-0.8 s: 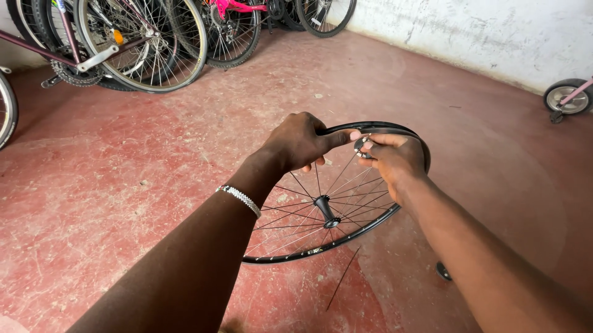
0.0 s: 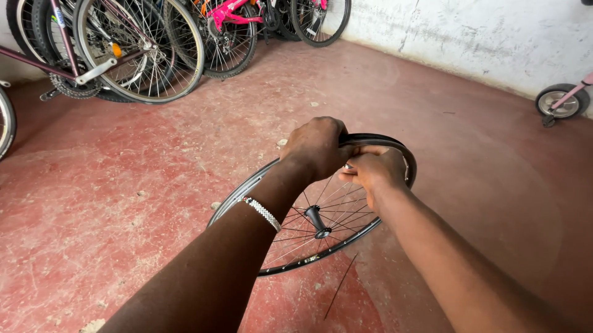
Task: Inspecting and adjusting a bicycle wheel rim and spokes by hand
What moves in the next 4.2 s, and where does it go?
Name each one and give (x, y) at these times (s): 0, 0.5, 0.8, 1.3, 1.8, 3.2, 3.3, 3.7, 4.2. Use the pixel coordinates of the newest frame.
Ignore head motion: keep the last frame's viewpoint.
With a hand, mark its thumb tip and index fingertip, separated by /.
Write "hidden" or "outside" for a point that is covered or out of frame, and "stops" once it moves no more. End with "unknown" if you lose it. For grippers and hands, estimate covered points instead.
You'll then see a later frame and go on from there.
round metal spoke wrench: (348, 166) (363, 171) (350, 170) (346, 164) hidden hidden hidden hidden hidden
left hand: (350, 153)/(343, 148) (337, 157)/(341, 152) (337, 156)/(341, 148) (357, 138)/(357, 130) (361, 144)/(365, 130) (353, 138)/(360, 124) (350, 139)/(355, 134) (335, 143)/(331, 158) (342, 151)/(328, 156)
right hand: (352, 158)/(352, 150) (371, 169)/(371, 172) (354, 164)/(356, 159) (344, 155)/(352, 157) (329, 167)/(335, 159) (308, 183)/(303, 178) (308, 183)/(304, 177) (320, 171)/(317, 167) (326, 171)/(325, 163)

